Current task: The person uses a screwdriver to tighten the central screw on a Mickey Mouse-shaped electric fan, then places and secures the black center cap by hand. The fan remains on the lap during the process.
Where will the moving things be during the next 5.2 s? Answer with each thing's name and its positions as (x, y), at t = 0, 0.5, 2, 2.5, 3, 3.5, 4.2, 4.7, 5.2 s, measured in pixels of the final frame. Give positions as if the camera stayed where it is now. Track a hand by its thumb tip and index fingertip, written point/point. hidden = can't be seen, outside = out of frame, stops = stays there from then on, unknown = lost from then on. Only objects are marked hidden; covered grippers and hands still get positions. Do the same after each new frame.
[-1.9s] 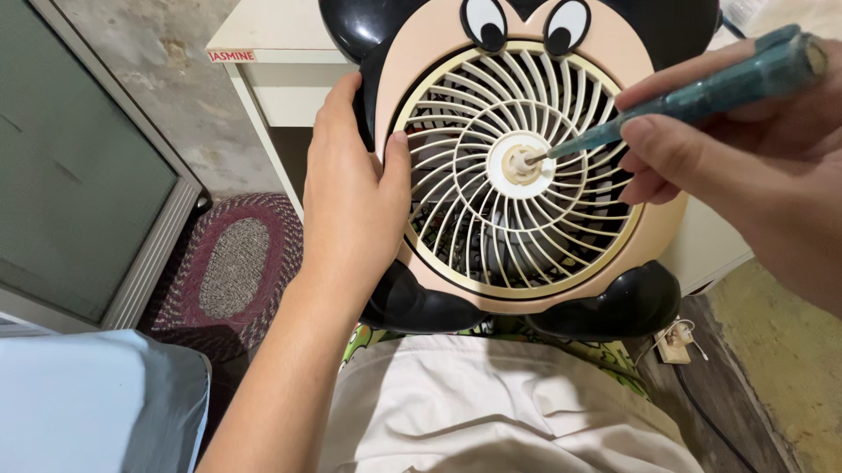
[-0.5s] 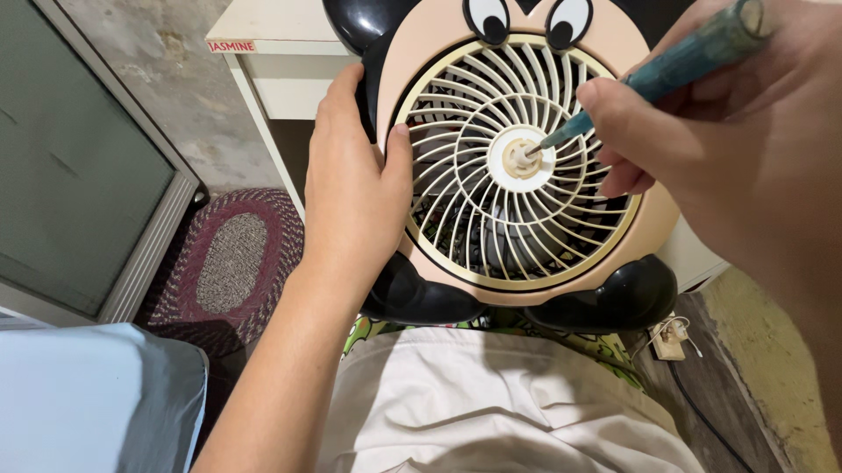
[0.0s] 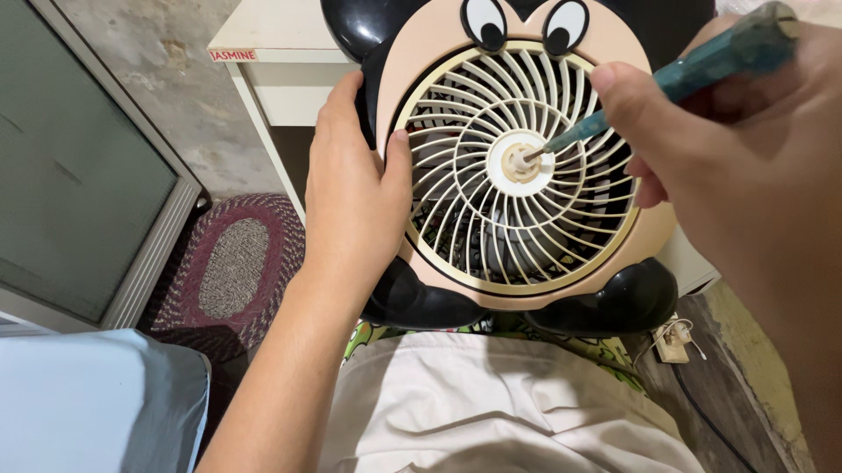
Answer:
teal tester screwdriver: (678, 81) (734, 73) (673, 96) (663, 84) (665, 82) (678, 85) (681, 81) (663, 82) (646, 79)
right hand: (625, 88)/(645, 136) (701, 60)/(690, 62) (621, 123)/(622, 103) (604, 109)/(614, 98) (597, 89)/(615, 99) (611, 69)/(622, 74) (651, 89)/(626, 92) (618, 91)/(611, 92) (609, 93)/(602, 91)

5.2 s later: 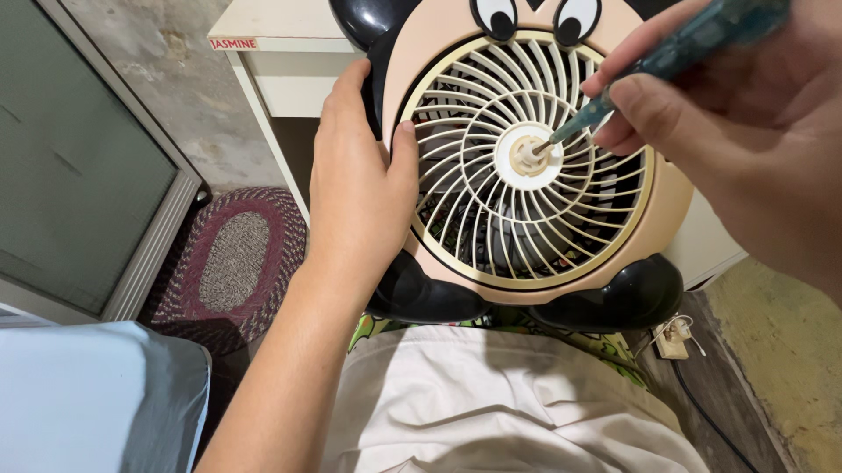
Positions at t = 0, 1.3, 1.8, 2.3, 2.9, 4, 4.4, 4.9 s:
teal tester screwdriver: (664, 63) (700, 80) (700, 74) (685, 70) (682, 73) (661, 77) (682, 82) (697, 81)
right hand: (625, 78)/(618, 77) (630, 71)/(675, 85) (655, 95)/(641, 80) (641, 90)/(636, 77) (629, 80)/(634, 82) (590, 72)/(605, 83) (613, 74)/(636, 114) (622, 77)/(620, 91)

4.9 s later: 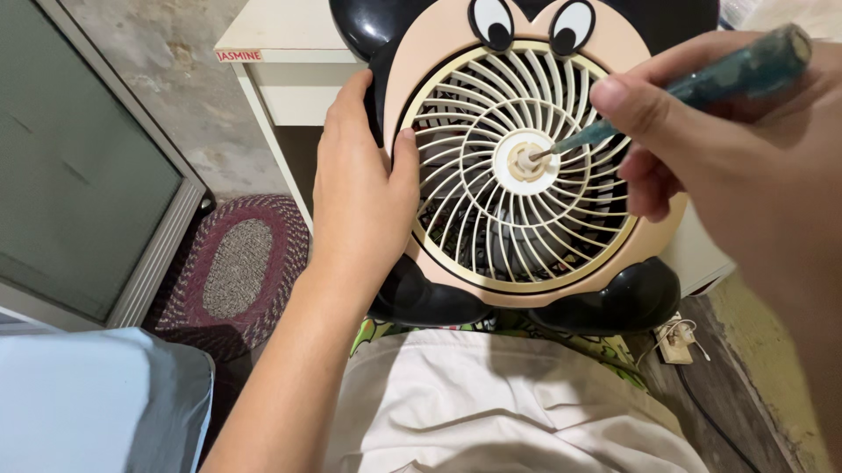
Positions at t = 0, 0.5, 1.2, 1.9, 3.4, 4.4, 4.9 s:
teal tester screwdriver: (687, 92) (665, 92) (663, 85) (668, 87) (697, 85) (653, 90) (658, 76)
right hand: (615, 88)/(614, 102) (629, 123)/(609, 105) (614, 99)/(609, 108) (604, 81)/(630, 132) (684, 77)/(661, 75) (615, 123)/(605, 101) (618, 89)/(630, 74)

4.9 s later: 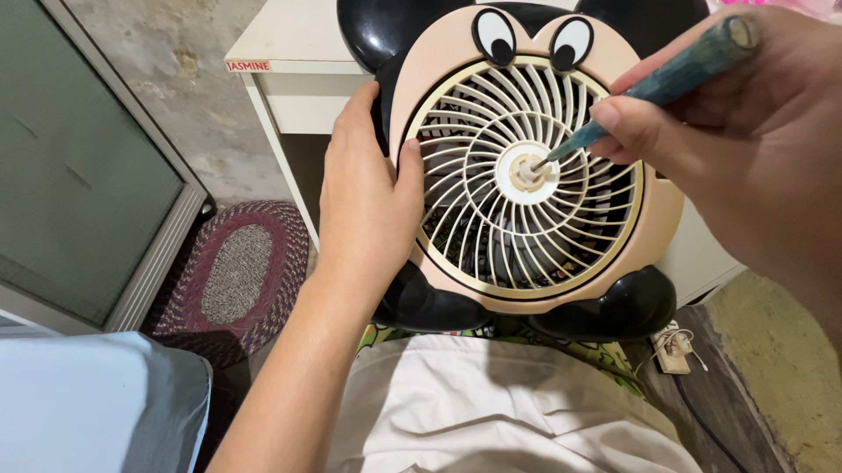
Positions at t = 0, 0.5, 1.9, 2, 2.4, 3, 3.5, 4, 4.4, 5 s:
teal tester screwdriver: (655, 89) (668, 105) (664, 101) (664, 98) (657, 100) (657, 108) (680, 116) (667, 91) (649, 87) (666, 113)
right hand: (617, 102)/(629, 87) (614, 107)/(624, 96) (618, 100)/(623, 95) (622, 103)/(621, 100) (634, 118)/(619, 101) (624, 108)/(634, 102) (629, 100)/(659, 114) (650, 92)/(630, 91) (626, 94)/(618, 91) (618, 96)/(632, 109)

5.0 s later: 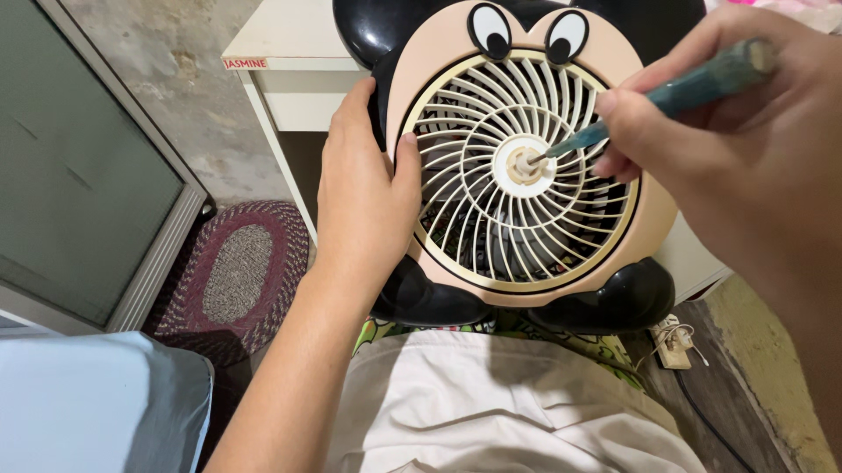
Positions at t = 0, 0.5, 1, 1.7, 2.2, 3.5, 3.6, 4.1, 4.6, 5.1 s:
teal tester screwdriver: (662, 101) (659, 88) (648, 97) (672, 106) (660, 89) (639, 83) (639, 82) (642, 91) (645, 95) (659, 94)
right hand: (614, 85)/(628, 98) (642, 92)/(624, 85) (614, 106)/(621, 96) (623, 84)/(641, 81) (629, 89)/(620, 85) (600, 92)/(603, 88) (600, 88)/(608, 86) (596, 86)/(611, 91) (592, 76)/(612, 96) (607, 72)/(630, 87)

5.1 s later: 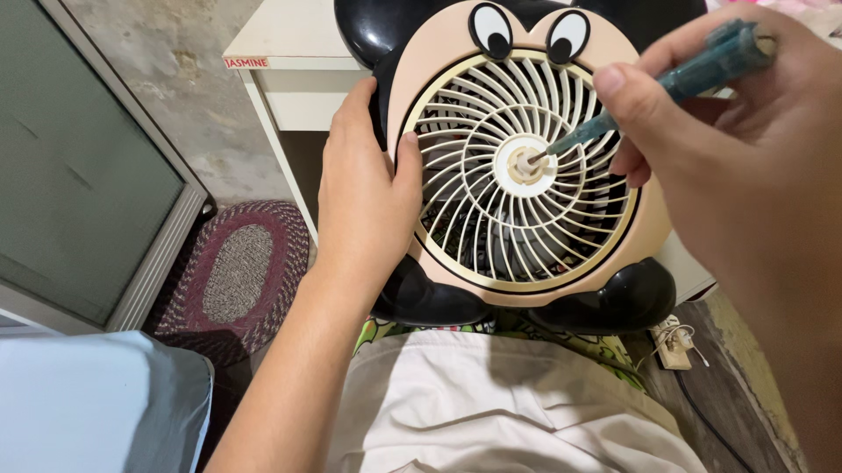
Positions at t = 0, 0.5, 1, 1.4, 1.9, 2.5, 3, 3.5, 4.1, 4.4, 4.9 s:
teal tester screwdriver: (662, 92) (666, 77) (656, 82) (644, 78) (648, 85) (666, 93) (657, 85) (646, 70) (633, 84) (636, 89) (651, 93)
right hand: (609, 70)/(633, 86) (628, 84)/(625, 78) (620, 83)/(628, 78) (606, 79)/(614, 72) (601, 77)/(630, 96) (611, 81)/(623, 82) (620, 83)/(616, 88) (608, 84)/(591, 90) (605, 105)/(595, 90) (604, 103)/(597, 88) (606, 93)/(615, 86)

